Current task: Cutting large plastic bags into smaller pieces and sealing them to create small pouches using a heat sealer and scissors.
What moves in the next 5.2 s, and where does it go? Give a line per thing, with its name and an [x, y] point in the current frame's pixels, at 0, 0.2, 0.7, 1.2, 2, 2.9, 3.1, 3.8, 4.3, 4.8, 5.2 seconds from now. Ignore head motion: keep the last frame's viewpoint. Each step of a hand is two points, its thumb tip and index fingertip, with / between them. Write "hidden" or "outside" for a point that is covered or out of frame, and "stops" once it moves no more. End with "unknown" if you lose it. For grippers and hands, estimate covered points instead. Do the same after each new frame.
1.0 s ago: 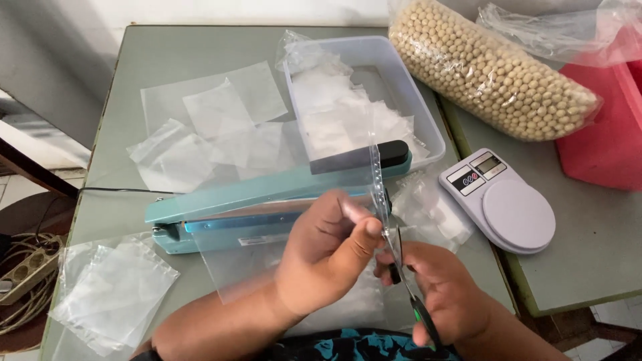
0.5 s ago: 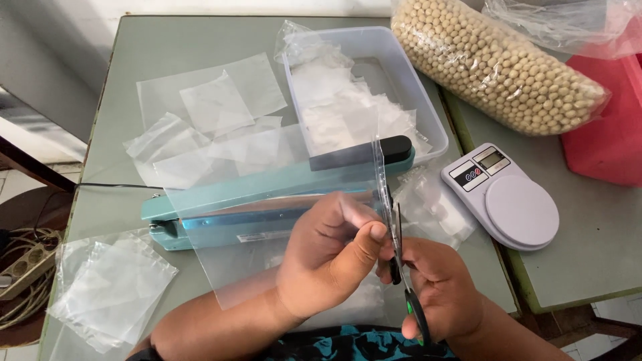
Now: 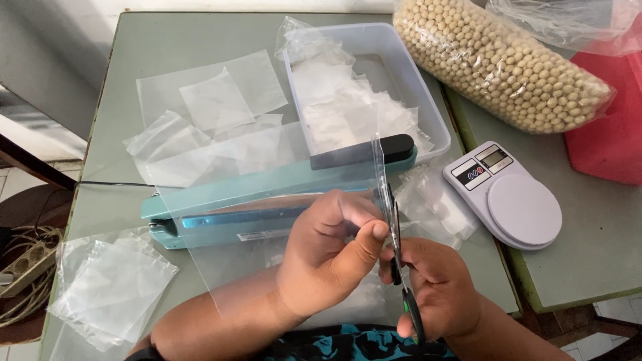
black and green scissors: [400, 267] [403, 268] [398, 264] [396, 264] [398, 257] [394, 260] [391, 259] [397, 258] [401, 254] [405, 257] [400, 254]
large clear plastic bag: [279, 211] [279, 210] [277, 209] [278, 208] [284, 204] [288, 213] [287, 213] [293, 222] [299, 227] [293, 215] [300, 220]
left hand: [382, 229]/[370, 236] [381, 229]/[371, 236] [380, 226]/[369, 232] [381, 231]/[371, 229] [388, 236]/[375, 238] [378, 227]/[374, 232] [376, 226]/[373, 231] [385, 235]/[380, 234] [390, 240]/[385, 239] [385, 234]/[379, 237] [390, 238]/[383, 238]
right hand: [408, 332]/[382, 258] [414, 334]/[382, 255] [403, 328]/[379, 254] [396, 327]/[381, 253] [392, 322]/[383, 268] [386, 321]/[377, 265] [382, 321]/[377, 267] [387, 323]/[382, 271] [386, 317]/[385, 277] [405, 323]/[386, 262] [396, 324]/[381, 260]

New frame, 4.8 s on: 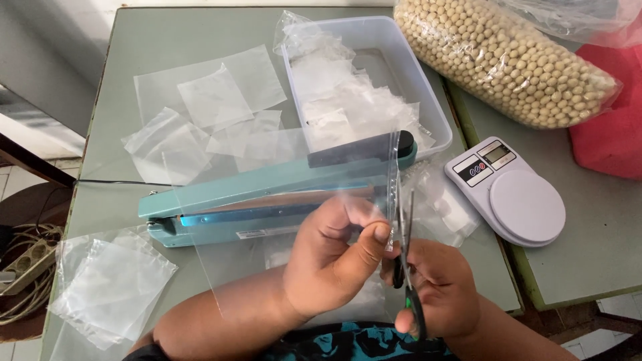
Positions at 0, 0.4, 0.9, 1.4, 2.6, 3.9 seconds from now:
black and green scissors: [404, 257] [399, 253] [401, 254] [405, 254] [412, 252] [377, 277]
large clear plastic bag: [289, 215] [296, 219] [301, 223] [306, 221] [316, 220] [291, 185]
left hand: [383, 234]/[377, 236] [388, 238]/[382, 237] [392, 241]/[383, 244] [394, 242]/[387, 245] [400, 245]/[394, 247] [362, 240]/[352, 245]
right hand: [404, 324]/[385, 261] [394, 325]/[380, 259] [392, 321]/[382, 264] [389, 314]/[389, 280] [397, 311]/[393, 269] [398, 295]/[383, 276]

